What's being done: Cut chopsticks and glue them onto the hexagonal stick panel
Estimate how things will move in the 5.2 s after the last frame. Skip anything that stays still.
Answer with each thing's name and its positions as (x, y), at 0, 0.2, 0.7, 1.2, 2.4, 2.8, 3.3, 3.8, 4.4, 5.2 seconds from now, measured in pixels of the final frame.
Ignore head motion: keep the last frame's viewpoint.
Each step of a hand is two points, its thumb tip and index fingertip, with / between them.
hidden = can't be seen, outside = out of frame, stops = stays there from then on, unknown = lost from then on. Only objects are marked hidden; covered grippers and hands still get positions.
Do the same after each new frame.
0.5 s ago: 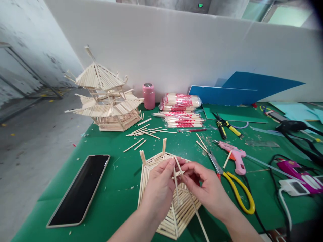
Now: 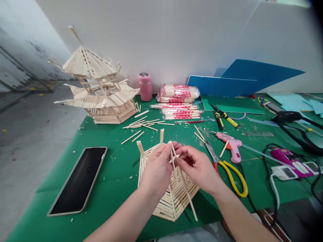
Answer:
short wooden stick: (175, 168) (175, 163) (175, 159) (172, 166) (175, 164) (175, 161) (176, 163) (175, 158) (175, 167) (174, 162)
wooden chopstick: (184, 182) (182, 175) (192, 175) (204, 178) (184, 182) (196, 178) (188, 178) (187, 176) (196, 157) (183, 175)
left hand: (174, 144)/(177, 143) (173, 140)/(176, 138) (172, 138)/(176, 137) (170, 144)/(173, 143) (173, 143)/(176, 141) (171, 143)/(174, 141) (171, 143)/(175, 141) (170, 142)/(175, 140) (175, 147)/(180, 149) (173, 143)/(178, 144)
right hand: (178, 160)/(175, 156) (177, 156)/(174, 151) (186, 148)/(182, 140) (210, 189)/(211, 187) (185, 185)/(193, 200) (194, 175)/(196, 191) (186, 180)/(189, 194) (184, 178)/(185, 191) (193, 160)/(189, 168) (181, 184)/(189, 198)

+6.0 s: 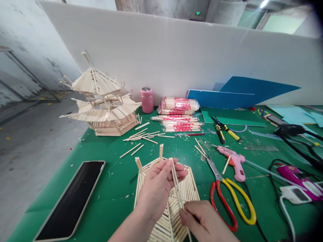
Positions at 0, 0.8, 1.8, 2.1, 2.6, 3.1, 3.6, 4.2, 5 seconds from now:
short wooden stick: (176, 186) (177, 186) (179, 180) (179, 179) (176, 177) (179, 180) (177, 179) (178, 181) (179, 186)
wooden chopstick: (181, 200) (183, 208) (184, 203) (184, 202) (179, 198) (184, 206) (182, 205) (192, 214) (183, 201)
left hand: (174, 161)/(178, 162) (175, 162)/(178, 163) (180, 167)/(185, 168) (181, 170)/(185, 171) (180, 167)/(186, 169) (183, 171)/(187, 171) (180, 170)/(184, 169) (180, 173)/(182, 173) (178, 213)/(180, 223)
right hand: (180, 212)/(193, 227) (181, 214)/(193, 232) (179, 200)/(189, 215) (179, 199)/(184, 213) (218, 188)/(215, 187) (181, 201)/(179, 213) (180, 201)/(179, 214) (185, 200)/(186, 217) (186, 210)/(192, 215)

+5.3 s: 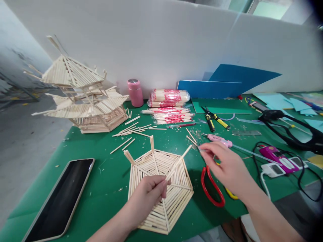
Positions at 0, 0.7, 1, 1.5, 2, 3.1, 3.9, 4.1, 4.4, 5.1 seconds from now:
short wooden stick: (170, 176) (162, 171) (161, 171) (156, 171) (157, 185) (158, 184) (168, 179) (169, 179) (168, 180) (171, 188)
wooden chopstick: (174, 168) (165, 165) (164, 163) (159, 161) (162, 169) (162, 169) (174, 172) (174, 172) (175, 173) (180, 179)
red and yellow scissors: (209, 165) (212, 164) (214, 173) (196, 178) (210, 170) (212, 172) (199, 190) (199, 190) (198, 192) (202, 201)
left hand: (169, 180)/(167, 197) (166, 175)/(169, 181) (164, 173)/(168, 177) (160, 171)/(164, 177) (162, 171)/(168, 175) (164, 174)/(169, 178) (171, 181)/(172, 199) (171, 181)/(173, 198) (171, 182)/(173, 197) (174, 189)/(169, 213)
right hand: (203, 159)/(198, 154) (224, 174)/(222, 165) (231, 183)/(220, 176) (202, 194)/(202, 173) (229, 181)/(214, 181) (204, 182)/(202, 175) (199, 208)/(190, 191) (201, 207)/(190, 188) (200, 210)/(192, 196) (204, 225)/(195, 206)

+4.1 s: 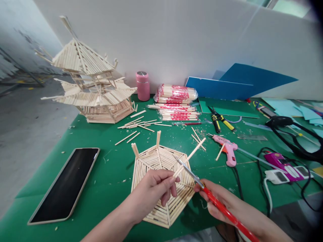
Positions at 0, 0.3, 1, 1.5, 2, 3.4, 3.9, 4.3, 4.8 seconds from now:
short wooden stick: (175, 175) (174, 176) (177, 184) (178, 188) hidden hidden (172, 176) (173, 195) hidden
wooden chopstick: (181, 169) (181, 169) (187, 176) (191, 178) (191, 175) (190, 167) (178, 168) (177, 192) (178, 189)
red and yellow scissors: (204, 189) (203, 190) (206, 200) (205, 201) (202, 198) (199, 192) (212, 166) stops
left hand: (177, 178)/(179, 194) (177, 178)/(178, 193) (181, 185)/(174, 208) (180, 190)/(173, 212) (174, 186)/(178, 196) (168, 179)/(176, 174) (175, 180)/(173, 200) (177, 195)/(167, 216) (180, 191)/(170, 206)
right hand: (206, 206)/(194, 186) (204, 208)/(196, 194) (207, 223)/(197, 204) (202, 224)/(195, 201) (197, 216)/(193, 193) (194, 210)/(190, 187) (221, 175)/(222, 164) (184, 188)/(179, 187) (185, 189)/(185, 191)

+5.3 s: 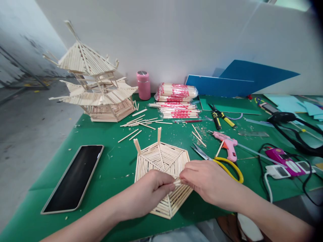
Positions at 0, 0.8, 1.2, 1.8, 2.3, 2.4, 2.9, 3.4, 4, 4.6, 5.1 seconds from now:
short wooden stick: hidden (174, 190) (170, 188) (165, 184) (158, 198) (160, 197) (165, 210) (147, 197) (146, 174) (147, 178) (148, 182)
wooden chopstick: (178, 182) (178, 189) (166, 168) (167, 184) (160, 198) (162, 197) (166, 210) (148, 197) (147, 174) (149, 178) (150, 182)
short chopstick piece: hidden hidden (185, 161) (179, 179) (168, 188) (168, 188) (174, 188) (170, 134) (162, 134) stops
left hand: (177, 185)/(165, 200) (177, 190)/(160, 206) (170, 167)/(164, 182) (177, 166)/(179, 171) (170, 172)/(175, 173) (171, 173)/(175, 176) (174, 181)/(177, 186) (155, 174)/(161, 180) (153, 157)/(157, 162) (155, 162)/(158, 168) (155, 162)/(160, 169)
right hand: (186, 181)/(188, 187) (187, 186)/(185, 197) (191, 166)/(187, 172) (181, 164)/(178, 168) (168, 172)/(170, 180) (168, 173)/(171, 182) (183, 173)/(182, 175) (174, 133)/(174, 134) (178, 119)/(178, 116) (177, 119)/(176, 115) (179, 112)/(179, 109)

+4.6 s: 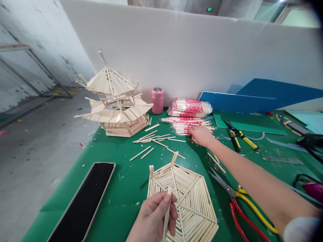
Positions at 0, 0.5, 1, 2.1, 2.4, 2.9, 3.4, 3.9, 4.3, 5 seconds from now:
short wooden stick: (166, 216) (168, 225) (167, 194) (181, 206) (198, 220) outside (186, 225) (167, 199) (181, 217) (189, 230)
wooden chopstick: (168, 216) (170, 225) (171, 195) (184, 206) (201, 220) outside (189, 225) (170, 199) (183, 217) (191, 230)
clear and red chopstick wrapper: hidden (196, 126) (200, 170) (193, 201) (207, 206) (213, 235) (208, 211) (227, 151) (216, 148) (216, 148)
wooden chopstick: hidden (196, 126) (212, 179) (187, 191) (216, 199) (237, 221) (293, 215) (260, 172) (229, 224) (194, 223)
wooden chopstick: hidden (198, 126) (213, 178) (188, 190) (218, 201) (239, 224) (296, 218) (263, 173) (230, 220) (197, 221)
left hand: (174, 194)/(177, 202) (175, 196)/(180, 205) (184, 196)/(183, 184) (198, 201)/(199, 219) (204, 220)/outside outside (210, 229)/outside (175, 188)/(185, 192) (185, 188)/(193, 195) (198, 203)/(204, 217)
right hand: (191, 136)/(190, 132) (195, 129)/(194, 126) (213, 184)/(210, 192) (199, 213)/(193, 228) (222, 211)/(212, 192) (266, 174)/(251, 192) (263, 222)/(258, 199) (246, 157)/(244, 146) (222, 163)/(209, 167) (193, 186)/(190, 200)

